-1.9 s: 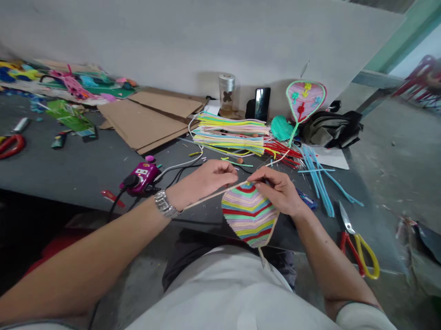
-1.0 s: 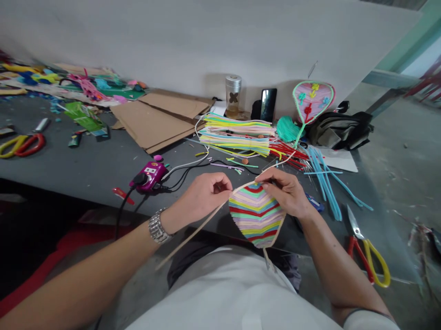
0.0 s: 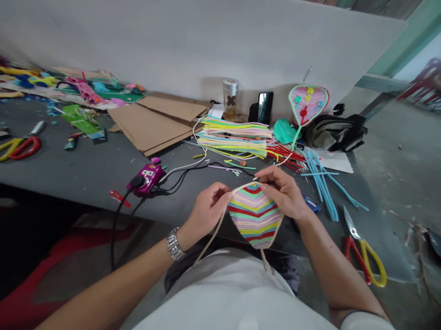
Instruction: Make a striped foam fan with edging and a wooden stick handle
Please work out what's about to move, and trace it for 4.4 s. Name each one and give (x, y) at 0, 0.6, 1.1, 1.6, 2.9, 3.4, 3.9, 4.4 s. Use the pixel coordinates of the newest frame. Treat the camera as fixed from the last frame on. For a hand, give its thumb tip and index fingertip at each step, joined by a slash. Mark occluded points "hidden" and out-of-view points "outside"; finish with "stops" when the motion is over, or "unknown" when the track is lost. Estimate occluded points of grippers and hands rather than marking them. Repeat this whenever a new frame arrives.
striped multicolored fan: (256, 214) (256, 215) (258, 215) (263, 205) (248, 206) (247, 206) (247, 207) (219, 204)
cream edging strip: (220, 222) (219, 227) (225, 224) (228, 221) (221, 215) (224, 218) (223, 220) (186, 215)
left hand: (233, 193)/(231, 198) (234, 201)/(227, 207) (239, 198)/(231, 207) (247, 188)/(238, 192) (235, 185)/(226, 191) (235, 186)/(227, 190) (236, 185)/(228, 190) (225, 180)/(214, 184)
right hand: (259, 185)/(256, 178) (261, 185)/(258, 178) (263, 184)/(261, 178) (267, 175)/(267, 169) (271, 190)/(269, 187) (270, 182)/(268, 191) (268, 183)/(267, 194) (291, 186)/(289, 193)

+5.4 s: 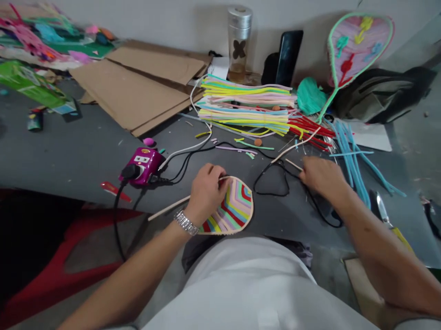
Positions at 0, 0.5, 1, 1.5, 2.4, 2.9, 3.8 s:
cream edging strip: (182, 201) (182, 197) (179, 196) (178, 195) (178, 194) (178, 195) (182, 181)
short wooden stick: (294, 165) (249, 163) (242, 166) (245, 168) (254, 177) (257, 180) (263, 183)
left hand: (228, 179)/(226, 179) (228, 180)/(228, 182) (226, 180)/(228, 183) (227, 180)/(228, 184) (234, 186)/(228, 185) (234, 186)/(228, 185) (235, 184)/(234, 184)
right hand: (307, 172)/(305, 172) (240, 168)/(242, 171) (238, 171)/(239, 176) (241, 172)/(243, 177) (248, 180)/(249, 185) (251, 181)/(252, 186) (255, 186)/(256, 190)

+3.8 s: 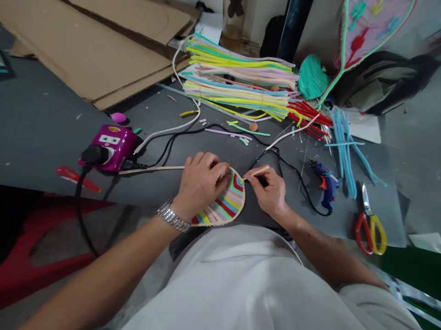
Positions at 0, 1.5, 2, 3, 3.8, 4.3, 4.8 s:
short wooden stick: (257, 172) (258, 173) (257, 174) (257, 175) (257, 175) (258, 174) (256, 163)
right hand: (249, 175)/(249, 179) (250, 174)/(248, 178) (249, 175)/(247, 179) (249, 175)/(247, 180) (249, 177)/(249, 182) (250, 176)/(250, 181) (247, 165)/(248, 166)

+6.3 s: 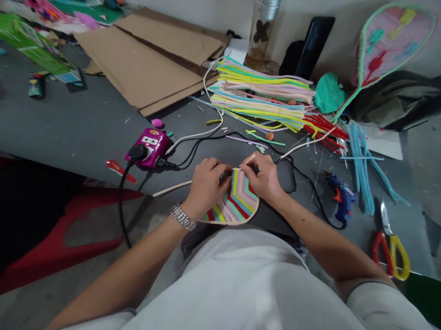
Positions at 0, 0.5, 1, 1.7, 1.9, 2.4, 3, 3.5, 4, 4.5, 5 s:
cream edging strip: (180, 185) (180, 184) (171, 168) (175, 168) (175, 168) (161, 182) (153, 181) (192, 199) (200, 192) (200, 151) (195, 139)
short wooden stick: (247, 161) (243, 158) (248, 159) (245, 160) (254, 157) (292, 152) (295, 158) stops
blue hot glue gun: (341, 194) (341, 194) (341, 194) (341, 194) (341, 194) (341, 194) (341, 194) (342, 193) (333, 193) (322, 193) (260, 176)
left hand: (228, 176)/(231, 172) (229, 176)/(229, 173) (221, 174)/(221, 167) (224, 176)/(228, 169) (226, 177)/(228, 170) (228, 172)/(228, 171) (226, 165)/(226, 169) (216, 180)/(219, 174) (219, 181)/(223, 177) (218, 165)/(223, 160) (216, 158)/(221, 156)
right hand: (243, 165)/(246, 170) (237, 163)/(240, 166) (242, 161)/(241, 164) (239, 163)/(240, 167) (247, 157)/(248, 162) (291, 159)/(292, 157) (243, 216)/(243, 219) (328, 197)/(331, 194) unknown

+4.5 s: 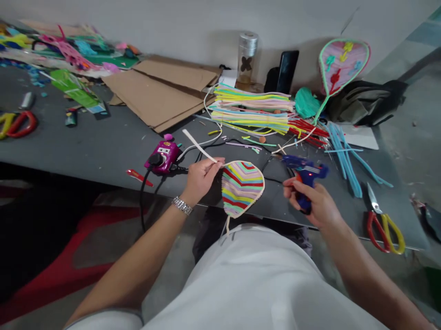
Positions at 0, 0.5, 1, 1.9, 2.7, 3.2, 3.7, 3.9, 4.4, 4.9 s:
cream edging strip: (205, 153) (200, 144) (194, 143) (199, 147) (200, 147) (200, 146) (192, 162) (191, 170) (195, 176) (200, 182)
blue hot glue gun: (306, 174) (257, 170) (244, 180) stops
left hand: (221, 163)/(224, 161) (218, 158)/(222, 157) (218, 156)/(221, 158) (219, 159)/(223, 160) (218, 160)/(222, 160) (218, 160)/(222, 161) (214, 164)/(218, 164) (209, 167)/(212, 166) (208, 172)/(212, 172) (211, 176)/(215, 176)
right hand: (291, 181)/(287, 182) (249, 178)/(252, 181) (245, 187)/(247, 182) (248, 185)/(250, 183) (248, 185)/(251, 184) stops

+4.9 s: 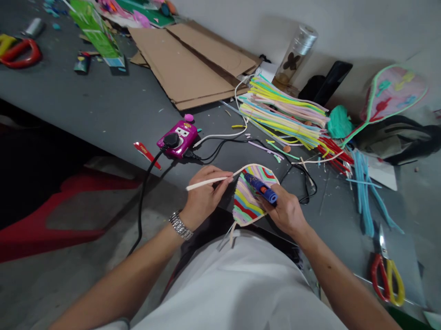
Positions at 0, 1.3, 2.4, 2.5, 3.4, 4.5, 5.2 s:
cream edging strip: (216, 180) (217, 188) (218, 191) (218, 191) (224, 200) (221, 207) (222, 211)
short wooden stick: (306, 171) (306, 171) (306, 171) (306, 171) (306, 171) (306, 171) (277, 157)
blue hot glue gun: (263, 189) (264, 193) (264, 195) (264, 195) (346, 195) hidden (343, 210)
left hand: (230, 177)/(233, 176) (232, 182)/(234, 182) (234, 185)/(236, 185) (234, 185)/(236, 185) (238, 190)/(239, 189) stops
right hand: (261, 196)/(265, 198) (260, 200)/(269, 205) (261, 203)/(271, 208) (260, 202)/(270, 207) (346, 198)/(334, 202) (323, 196)/(320, 196) (275, 155)/(277, 156)

